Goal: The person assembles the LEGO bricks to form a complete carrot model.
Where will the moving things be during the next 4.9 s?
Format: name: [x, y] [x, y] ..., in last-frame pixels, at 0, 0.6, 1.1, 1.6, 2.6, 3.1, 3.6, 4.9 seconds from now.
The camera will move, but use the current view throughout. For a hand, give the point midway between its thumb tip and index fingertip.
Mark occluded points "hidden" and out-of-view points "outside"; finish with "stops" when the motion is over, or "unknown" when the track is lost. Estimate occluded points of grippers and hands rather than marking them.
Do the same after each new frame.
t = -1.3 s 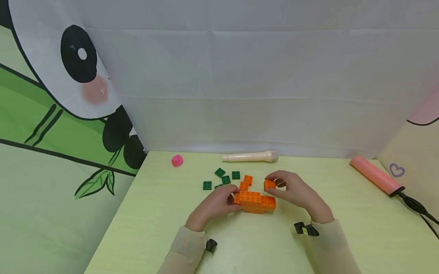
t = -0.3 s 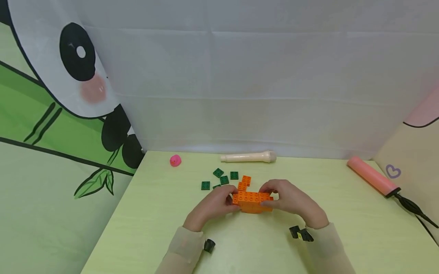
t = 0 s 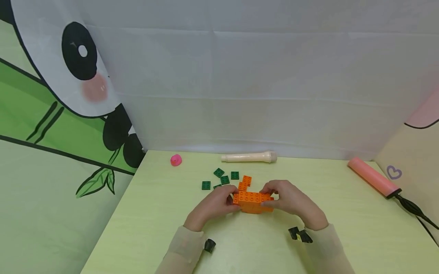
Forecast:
small orange LEGO brick: [243, 186] [243, 186] [243, 186] [243, 186] [232, 194] [230, 196] [228, 197] [249, 194]
left hand: [234, 202] [233, 202] [233, 203] [230, 203] [226, 194] [226, 195] [223, 197] [246, 194]

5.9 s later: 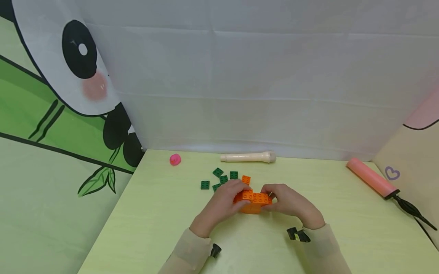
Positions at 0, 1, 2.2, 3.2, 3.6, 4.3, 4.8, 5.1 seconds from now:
orange LEGO carrot body: [252, 205] [251, 205] [255, 198] [251, 206] [249, 212] stops
small orange LEGO brick: [246, 180] [246, 180] [248, 179] [247, 179] [252, 189] [256, 200] stops
left hand: [244, 196] [244, 196] [242, 179] [243, 179] [248, 189] [251, 201] [249, 203] [248, 204]
right hand: [256, 203] [255, 204] [259, 198] [255, 207] [254, 211] stops

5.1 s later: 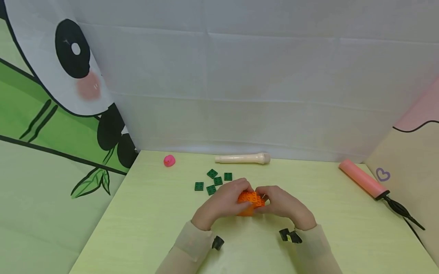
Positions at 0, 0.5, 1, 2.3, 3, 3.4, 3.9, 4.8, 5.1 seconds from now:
orange LEGO carrot body: [247, 208] [247, 208] [249, 204] [246, 203] [247, 203] [243, 210] [240, 220] stops
small orange LEGO brick: [242, 196] [243, 196] [245, 193] [243, 192] [243, 192] [240, 199] [237, 207] hidden hidden
small green LEGO brick: [199, 186] [199, 186] [199, 186] [202, 184] [213, 176] [235, 179] [251, 206] stops
left hand: [244, 198] [245, 198] [248, 196] [195, 183] [208, 177] [229, 181] [243, 206] stops
right hand: [249, 206] [249, 206] [251, 203] [252, 203] [252, 203] [248, 210] [241, 217] [240, 217] [238, 215]

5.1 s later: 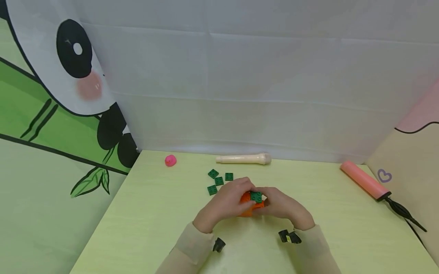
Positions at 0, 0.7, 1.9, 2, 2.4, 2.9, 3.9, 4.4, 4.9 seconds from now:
small green LEGO brick: [212, 190] [212, 190] [213, 190] [213, 190] [216, 185] [229, 183] [237, 192] stops
left hand: [249, 197] [249, 196] [207, 191] [207, 192] [210, 188] [225, 186] [233, 196] [232, 196] [231, 191]

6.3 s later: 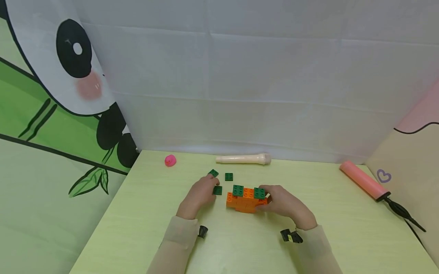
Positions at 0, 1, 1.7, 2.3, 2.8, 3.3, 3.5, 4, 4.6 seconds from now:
orange LEGO carrot body: [246, 204] [246, 203] [249, 199] [249, 200] [247, 206] [245, 209] [244, 211] [241, 216] [241, 215]
small green LEGO brick: [259, 193] [260, 194] [261, 189] [261, 189] [260, 195] [258, 197] [256, 199] [255, 204] [255, 204]
small green LEGO brick: [238, 190] [238, 190] [240, 186] [240, 185] [238, 191] [236, 194] [235, 196] [232, 200] [235, 201]
small green LEGO brick: [217, 190] [219, 185] [233, 168] [250, 182] [248, 191] [246, 194] [245, 196] [243, 201] [245, 201]
left hand: [210, 190] [214, 186] [228, 168] [244, 183] [243, 192] [240, 195] [239, 198] [236, 203] [233, 193]
right hand: [249, 201] [249, 200] [251, 196] [251, 199] [249, 204] [248, 207] [247, 210] [244, 214] [243, 213]

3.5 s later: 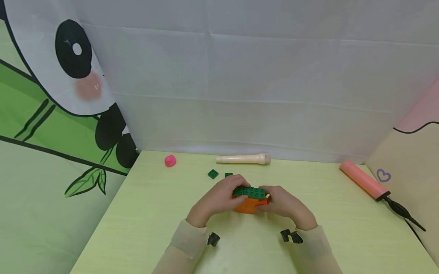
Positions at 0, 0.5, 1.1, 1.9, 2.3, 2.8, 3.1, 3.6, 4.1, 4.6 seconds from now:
small green LEGO brick: [228, 174] [228, 174] [228, 174] [225, 188] [224, 188] [226, 188] [226, 189] [226, 188] [229, 177] [249, 175]
left hand: [242, 193] [240, 197] [237, 188] [219, 187] [219, 187] [219, 188] [219, 189] [219, 189] [224, 178] [244, 176]

